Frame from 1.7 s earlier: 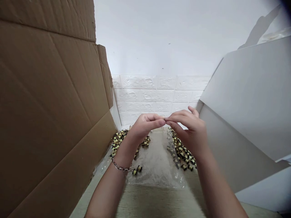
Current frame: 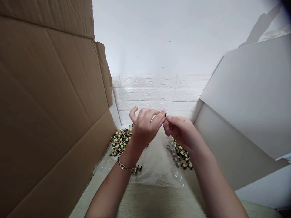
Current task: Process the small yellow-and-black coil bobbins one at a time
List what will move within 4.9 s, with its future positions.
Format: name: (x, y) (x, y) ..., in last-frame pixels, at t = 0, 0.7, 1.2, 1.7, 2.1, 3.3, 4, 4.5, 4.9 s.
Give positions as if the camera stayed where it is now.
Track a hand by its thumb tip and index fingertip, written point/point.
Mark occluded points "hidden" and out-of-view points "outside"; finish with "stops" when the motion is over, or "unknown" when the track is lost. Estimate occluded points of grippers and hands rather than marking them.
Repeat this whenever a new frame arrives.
small yellow-and-black coil bobbin: (165, 115) (163, 115) (164, 117) (166, 119) (170, 122) (172, 124) (168, 121) (166, 118) (164, 119)
left hand: (163, 118)/(165, 114) (164, 118)/(164, 113) (167, 121)/(165, 115) (169, 123)/(169, 119) (172, 125)/(172, 122) (171, 122)/(175, 127) (169, 120)/(172, 123) (165, 116)/(168, 119) (163, 117)/(167, 118)
right hand: (167, 116)/(165, 127) (170, 119)/(169, 127) (170, 120)/(170, 129) (173, 120)/(174, 129) (175, 123)/(182, 133) (177, 119)/(180, 128) (172, 118)/(177, 125) (172, 117)/(177, 126) (175, 115)/(177, 119)

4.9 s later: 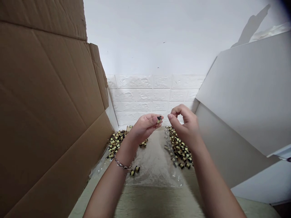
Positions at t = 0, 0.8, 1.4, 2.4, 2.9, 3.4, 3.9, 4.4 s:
left hand: (158, 118)/(162, 119) (161, 119)/(162, 120) (161, 118)/(163, 120) (161, 118)/(160, 111) (161, 117)/(159, 111) (161, 117)/(159, 112) (160, 117)/(159, 112) (162, 117)/(158, 114)
right hand: (170, 115)/(172, 119) (165, 118)/(163, 119) (164, 118)/(162, 118) (166, 112)/(162, 118) (162, 112)/(161, 116) (162, 113)/(161, 114) (164, 111)/(163, 114) (166, 113)/(165, 115)

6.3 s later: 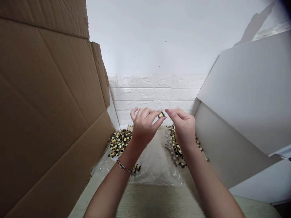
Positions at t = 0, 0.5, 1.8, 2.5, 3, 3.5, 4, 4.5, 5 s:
right hand: (168, 111)/(166, 115) (171, 110)/(173, 119) (168, 112)/(172, 118) (169, 113)/(169, 116) (168, 114)/(167, 116) (169, 114)/(168, 118) (168, 113)/(169, 118) (170, 113)/(173, 120) (170, 113)/(172, 121)

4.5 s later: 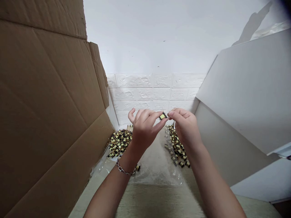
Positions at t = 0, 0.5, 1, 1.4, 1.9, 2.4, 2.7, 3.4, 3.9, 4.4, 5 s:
small yellow-and-black coil bobbin: (163, 116) (163, 118) (164, 118) (162, 119) (158, 118) (157, 118) (157, 117) (150, 122) (151, 114) (157, 118) (157, 119)
left hand: (166, 118)/(161, 115) (168, 120)/(163, 116) (167, 121)/(163, 118) (164, 121)/(160, 118) (161, 120)/(157, 118) (159, 119)/(156, 117) (160, 119)/(157, 117) (152, 123)/(151, 124) (153, 116)/(153, 114) (158, 115)/(160, 121) (157, 118)/(160, 123)
right hand: (169, 113)/(171, 120) (169, 113)/(170, 120) (170, 113)/(171, 120) (167, 114)/(170, 121) (163, 115)/(165, 120) (162, 114)/(163, 119) (162, 114)/(163, 118) (154, 122)/(153, 123) (158, 120)/(156, 121) (163, 117)/(162, 118) (162, 119)/(159, 120)

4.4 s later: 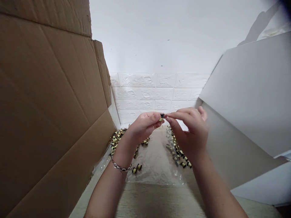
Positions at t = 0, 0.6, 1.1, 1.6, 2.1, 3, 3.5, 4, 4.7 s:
small yellow-and-black coil bobbin: (162, 117) (162, 119) (163, 120) (158, 112) (162, 113) (163, 114) (162, 113) (162, 113) (163, 116)
left hand: (163, 115)/(165, 121) (162, 118)/(164, 123) (164, 121)/(165, 122) (162, 114)/(159, 110) (161, 115)/(161, 112) (165, 117)/(163, 112) (167, 116)/(164, 112) (166, 116)/(164, 112) (164, 116)/(166, 116)
right hand: (168, 117)/(167, 118) (167, 119)/(164, 120) (167, 121)/(165, 123) (172, 114)/(167, 120) (166, 116)/(163, 127) (172, 118)/(174, 126) (171, 116)/(173, 125) (171, 116)/(173, 125) (170, 119)/(169, 126)

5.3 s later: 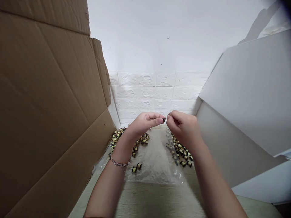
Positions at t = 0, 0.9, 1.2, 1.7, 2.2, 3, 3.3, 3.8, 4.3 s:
small yellow-and-black coil bobbin: (164, 120) (165, 121) (163, 115) (164, 117) (164, 118) (158, 111) (161, 113) (171, 112) (168, 116)
left hand: (165, 120)/(168, 119) (165, 119)/(170, 124) (163, 113)/(167, 118) (164, 115)/(168, 116) (165, 116)/(167, 119) (155, 107)/(161, 111) (159, 109)/(167, 112) (166, 112)/(160, 103) (169, 122)/(168, 115)
right hand: (170, 118)/(172, 125) (170, 120)/(171, 127) (172, 117)/(175, 122) (169, 117)/(166, 117) (169, 118)/(165, 118) (162, 121)/(163, 111) (164, 118)/(161, 115) (174, 108)/(173, 112) (170, 111)/(170, 118)

